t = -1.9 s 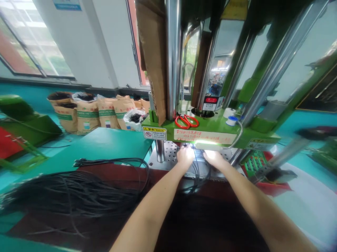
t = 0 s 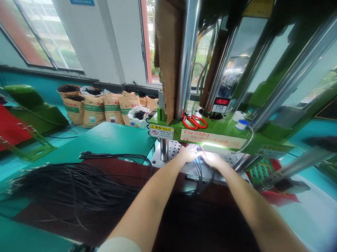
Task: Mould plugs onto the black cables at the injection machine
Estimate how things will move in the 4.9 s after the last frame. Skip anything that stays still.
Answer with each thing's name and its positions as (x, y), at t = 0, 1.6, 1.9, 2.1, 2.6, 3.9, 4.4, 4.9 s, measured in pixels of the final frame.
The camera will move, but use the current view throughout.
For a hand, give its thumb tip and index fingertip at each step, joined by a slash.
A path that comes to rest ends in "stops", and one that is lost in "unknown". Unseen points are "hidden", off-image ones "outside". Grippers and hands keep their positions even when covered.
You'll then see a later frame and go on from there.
bunch of black cables with plug ends: (200, 170) (204, 181) stops

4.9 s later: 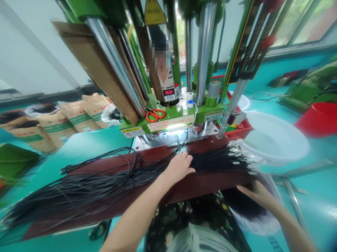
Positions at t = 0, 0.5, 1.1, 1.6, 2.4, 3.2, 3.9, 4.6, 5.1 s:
bunch of black cables with plug ends: hidden (190, 147) (203, 160) (220, 148) (222, 148) (227, 151) (229, 155) (222, 140) (220, 196)
left hand: (194, 168)/(192, 160) (187, 152)/(186, 150) (195, 165)/(191, 170) (224, 148)/(218, 153) (223, 146)/(217, 152) (226, 152)/(220, 160) (228, 158)/(224, 163) (222, 146)/(216, 151) (228, 207)/(225, 214)
right hand: (240, 184)/(239, 177) (242, 217)/(225, 191) (220, 140)/(213, 133) (226, 147)/(223, 141) (243, 140)/(245, 143) (245, 140)/(244, 138) (251, 139)/(254, 141) (256, 143)/(251, 137) (219, 177)/(209, 183)

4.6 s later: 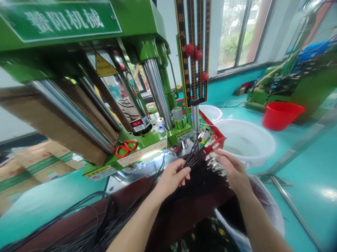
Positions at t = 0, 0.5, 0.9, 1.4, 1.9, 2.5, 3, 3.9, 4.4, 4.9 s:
bunch of black cables with plug ends: (190, 162) (199, 227) (189, 227) (191, 227) (167, 212) (173, 220) (187, 217) (182, 220) (181, 224) (180, 226)
metal jig bar: hidden (175, 163) (175, 163) (175, 163) (174, 162) (180, 181) (186, 180) (182, 179) (183, 179) (182, 182)
left hand: (190, 168)/(186, 175) (206, 239)/(208, 250) (195, 214)/(197, 221) (192, 202)/(197, 207) (166, 190)/(168, 196) (178, 195)/(177, 201) (193, 198)/(192, 203) (188, 194)/(185, 201) (184, 192)/(182, 202) (178, 192)/(182, 200)
right hand: (218, 157)/(215, 152) (189, 206)/(181, 217) (181, 187)/(170, 180) (170, 197)/(161, 201) (178, 160)/(174, 155) (191, 195)/(185, 187) (192, 189)/(188, 182) (190, 194)/(189, 184) (193, 193)/(189, 184) (191, 195)/(188, 186)

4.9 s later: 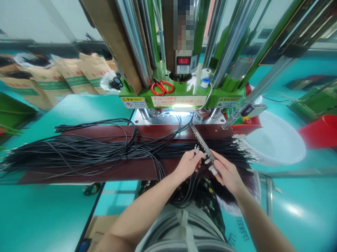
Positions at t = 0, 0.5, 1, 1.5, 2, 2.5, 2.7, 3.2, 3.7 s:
bunch of black cables with plug ends: (196, 175) (194, 174) (193, 176) (191, 177) (190, 178) (191, 180) (191, 179) (189, 180) (204, 160)
metal jig bar: (204, 145) (202, 144) (199, 146) (199, 146) (197, 150) (197, 150) (197, 150) (194, 152) (205, 139)
left hand: (203, 151)/(203, 159) (200, 148)/(195, 153) (198, 147)/(193, 153) (195, 145)/(191, 152) (194, 146)/(190, 153) (190, 146)/(187, 163) (190, 146)/(182, 161) (189, 148)/(181, 160) (180, 151)/(177, 155)
right hand: (213, 159)/(209, 151) (214, 160)/(209, 151) (211, 162)/(207, 153) (214, 161)/(208, 153) (210, 165)/(206, 155) (212, 164)/(206, 155) (212, 164)/(206, 155) (210, 167)/(203, 156) (224, 146)/(220, 140)

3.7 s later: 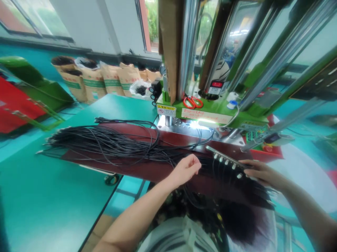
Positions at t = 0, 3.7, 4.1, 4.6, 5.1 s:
bunch of black cables with plug ends: (202, 140) (211, 137) (206, 163) (107, 108) (140, 120)
metal jig bar: hidden (210, 118) (210, 119) (213, 134) (217, 137)
bunch of black cables with plug ends: (220, 179) hidden (209, 167) stops
metal jig bar: (226, 157) (204, 148) stops
left hand: (202, 164)/(198, 167) (219, 132)/(221, 136) (220, 175)/(213, 185) (105, 99)/(109, 100) unknown
right hand: (244, 170)/(238, 163) (225, 111)/(224, 116) (229, 122)/(229, 123) (229, 142)/(229, 138) (236, 150)/(233, 148)

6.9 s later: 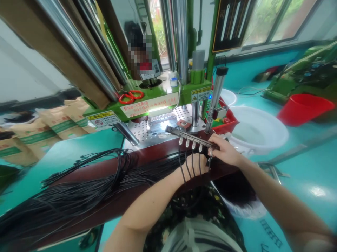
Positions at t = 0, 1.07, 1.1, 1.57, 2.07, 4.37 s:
bunch of black cables with plug ends: (193, 164) (187, 159) (187, 159) (186, 160) (183, 163) (167, 135)
metal jig bar: (192, 138) (186, 138) (185, 138) (183, 138) (179, 141) hidden
left hand: (212, 168)/(204, 169) (198, 153)/(198, 157) (197, 153)/(197, 157) (194, 152)/(196, 155) (191, 151)/(195, 155) (164, 119)/(166, 121)
right hand: (214, 152)/(212, 149) (204, 147)/(201, 146) (204, 147)/(201, 146) (202, 147)/(199, 145) (200, 145)/(193, 146) unknown

